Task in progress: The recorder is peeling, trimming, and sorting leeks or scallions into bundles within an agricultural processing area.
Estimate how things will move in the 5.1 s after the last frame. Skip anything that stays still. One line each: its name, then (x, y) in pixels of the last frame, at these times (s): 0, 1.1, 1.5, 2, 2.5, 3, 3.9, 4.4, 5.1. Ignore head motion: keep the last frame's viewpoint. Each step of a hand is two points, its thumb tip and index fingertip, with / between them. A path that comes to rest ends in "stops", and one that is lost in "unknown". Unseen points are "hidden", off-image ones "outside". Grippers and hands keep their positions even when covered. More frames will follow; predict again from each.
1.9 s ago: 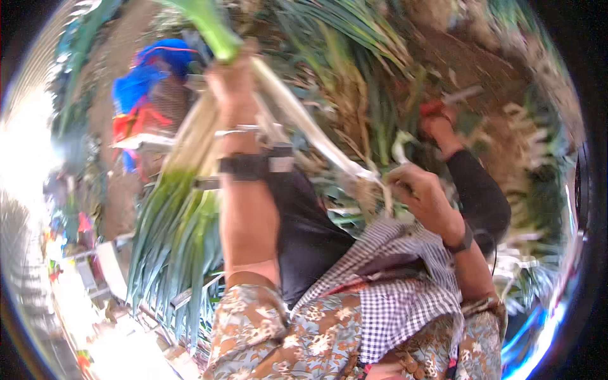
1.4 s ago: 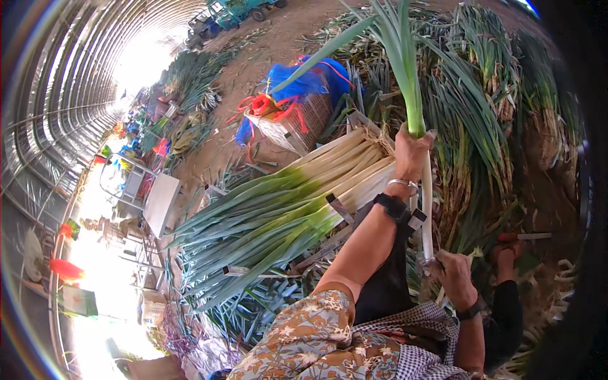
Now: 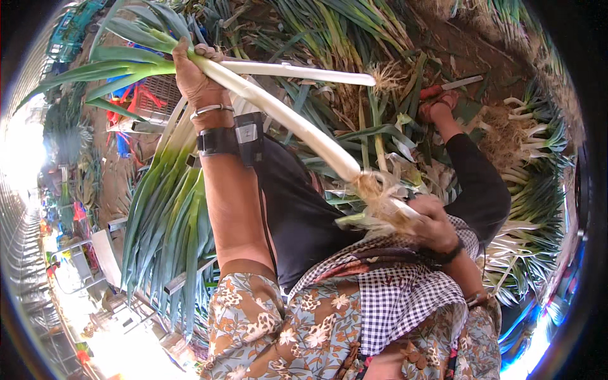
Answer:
pair of peeled leeks: (226, 74) (229, 60) (229, 61) (229, 61) (234, 59) (228, 66) (208, 91) (212, 71) (115, 155)
left hand: (182, 36)/(193, 43) (202, 25)/(206, 34) (206, 30)/(209, 36) (207, 28)/(210, 34) (213, 27)/(216, 31) (205, 30)/(207, 35) (168, 58)/(172, 66) (124, 69)/(142, 53) (55, 212)/(54, 195)
right hand: (406, 224)/(404, 225) (341, 131)/(350, 118) (330, 129)/(338, 118) (323, 131)/(328, 120) (319, 132)/(323, 122) (325, 157)/(327, 145) (414, 187)/(408, 175) (365, 121)/(361, 102) (224, 85)/(208, 73)

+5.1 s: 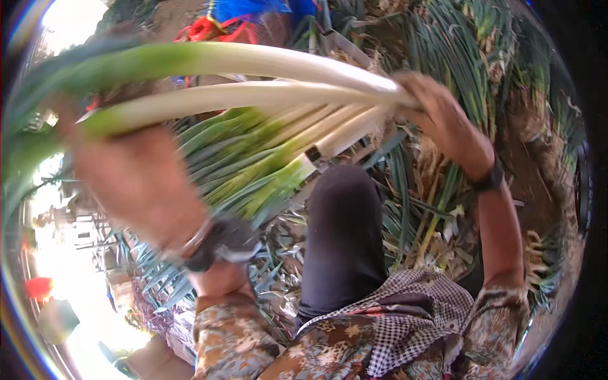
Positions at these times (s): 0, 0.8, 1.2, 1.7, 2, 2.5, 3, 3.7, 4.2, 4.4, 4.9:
pair of peeled leeks: (219, 78) (286, 150) (279, 147) (292, 146) hidden hidden hidden hidden hidden hidden hidden
leek with a curved white stalk: hidden hidden hidden hidden hidden (509, 148) (480, 120) (540, 173) (558, 235) hidden (508, 164)
left hand: (84, 100)/(97, 72) (247, 202)/(247, 192) (160, 198)/(154, 190) (320, 115)/(318, 110) (326, 77)/(324, 77) (496, 171)/(490, 178) (487, 181)/(484, 188) (479, 150)/(475, 157) (472, 147)/(464, 157) (498, 143)/(496, 144) (511, 135)/(504, 131)
right hand: (400, 110)/(393, 84) (330, 120)/(326, 117) (322, 109)/(319, 103) (412, 195)/(410, 191) (428, 211)/(429, 207) (398, 225)/(396, 224) (439, 158)/(436, 165) (413, 221)/(408, 213) (488, 233)/(477, 238) (463, 255)/(455, 249) (490, 176)/(478, 159)

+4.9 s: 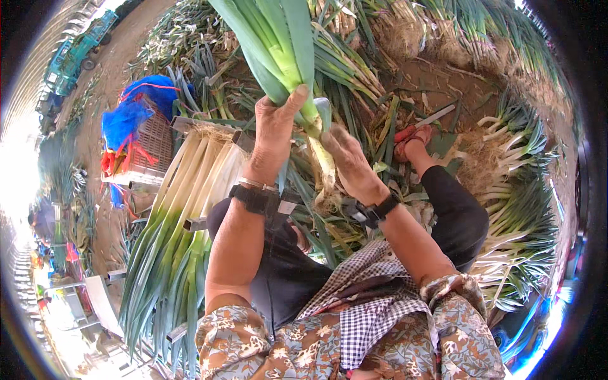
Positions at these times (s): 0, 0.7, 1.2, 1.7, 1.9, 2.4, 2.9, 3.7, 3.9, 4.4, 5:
leek with a curved white stalk: (310, 118) (286, 110) (345, 62) (307, 99) (295, 65) (289, 119) (272, 109) (179, 155) (179, 140) (181, 150) (152, 253)
long outer leek leaf with a pale sheath: hidden hidden hidden hidden hidden (308, 163) (378, 142) (368, 157) (366, 160) (349, 157) (349, 157)
left hand: (305, 88)/(308, 87) (266, 76)/(276, 79) (328, 122)/(330, 124) (318, 82)/(325, 73) (340, 133)/(340, 116) (272, 90)/(289, 88) (240, 76)/(276, 82) (161, 124)/(185, 123) (115, 135)/(152, 137) (135, 130)/(168, 124) (119, 268)/(131, 270)
right hand: (321, 136)/(312, 129) (362, 195)/(361, 187) (359, 147)/(359, 144) (338, 171)/(335, 163) (323, 151)/(332, 133) (307, 155)/(293, 169) (404, 138)/(400, 140) (389, 201)/(391, 197) (384, 188)/(389, 175) (348, 189)/(344, 180) (385, 209)/(384, 202)

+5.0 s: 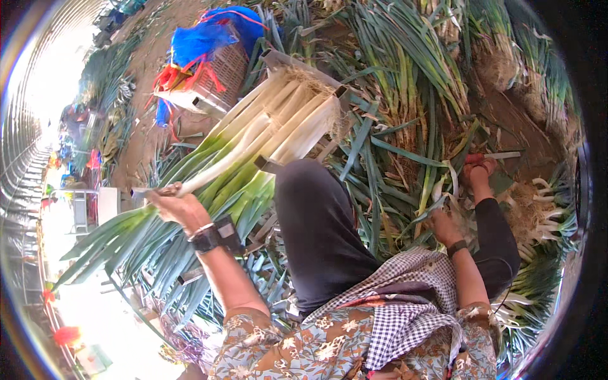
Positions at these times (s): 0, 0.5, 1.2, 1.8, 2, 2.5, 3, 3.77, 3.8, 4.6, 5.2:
leek with a curved white stalk: (195, 183) (231, 148) (247, 142) (247, 142) (247, 142) hidden hidden hidden hidden hidden hidden
thick leek with broad fanned leaves: hidden hidden (409, 87) (410, 99) (415, 102) (424, 166) (464, 159) (470, 89) (475, 86) (419, 132) (422, 117)
left hand: (147, 189)/(160, 195) (247, 145)/(249, 146) (196, 161)/(193, 151) (173, 174)/(171, 170) (166, 173)/(164, 169) (304, 112)/(309, 112) (430, 109)/(433, 117) (417, 117)/(428, 113) (422, 127)/(435, 132) (406, 77)/(397, 70) (419, 63)/(414, 62)
right hand: (432, 221)/(433, 214) (425, 229)/(429, 224) (406, 181)/(410, 180) (411, 146)/(417, 148) (401, 143)/(408, 148) (396, 215)/(395, 204) (440, 209)/(436, 195) (464, 173)/(452, 172) (471, 167)/(458, 165) (440, 148)/(428, 135) (441, 129)/(432, 119)

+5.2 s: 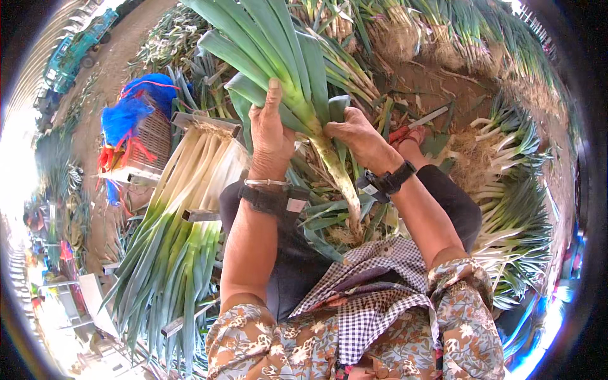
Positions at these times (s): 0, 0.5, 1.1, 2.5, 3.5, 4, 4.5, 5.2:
thick leek with broad fanned leaves: (309, 123) (285, 125) (322, 129) (314, 109) (336, 94) (363, 85) (321, 115) (302, 98)
left hand: (276, 82)/(281, 81) (225, 76)/(243, 66) (301, 84)/(299, 73) (332, 97)/(325, 102) (334, 102)/(319, 97) (360, 158)/(357, 149) (333, 110)/(335, 112) (302, 88)/(305, 79)
right hand: (323, 128)/(314, 122) (378, 224)/(379, 221) (333, 154)/(343, 137) (341, 178)/(349, 169) (349, 187)/(352, 183) (374, 188)/(371, 184) (330, 193)/(337, 178) (324, 189)/(326, 183)

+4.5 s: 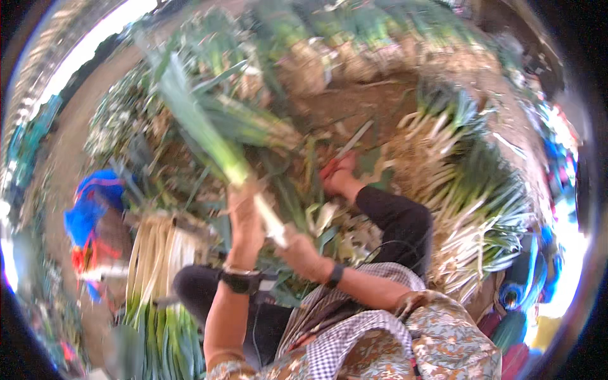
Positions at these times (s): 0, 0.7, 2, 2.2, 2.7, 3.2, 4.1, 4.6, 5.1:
thick leek with broad fanned leaves: (243, 185) (221, 177) (203, 147) (183, 189) (212, 188) (183, 205) (203, 215) (161, 212) (166, 206)
left hand: (247, 180)/(253, 179) (210, 175)/(217, 160) (192, 177)/(202, 161) (174, 173)/(190, 169) (187, 173)/(205, 162) (143, 188)/(156, 181) (157, 192)/(169, 195) (126, 203)/(135, 203) (134, 189)/(148, 186)
right hand: (277, 249)/(278, 234) (264, 250)/(266, 243) (265, 237)/(268, 235) (252, 254)/(249, 235) (254, 236)/(244, 227) (346, 291)/(337, 283) (303, 288)/(291, 276) (353, 247)/(344, 235) (258, 262)/(259, 250)

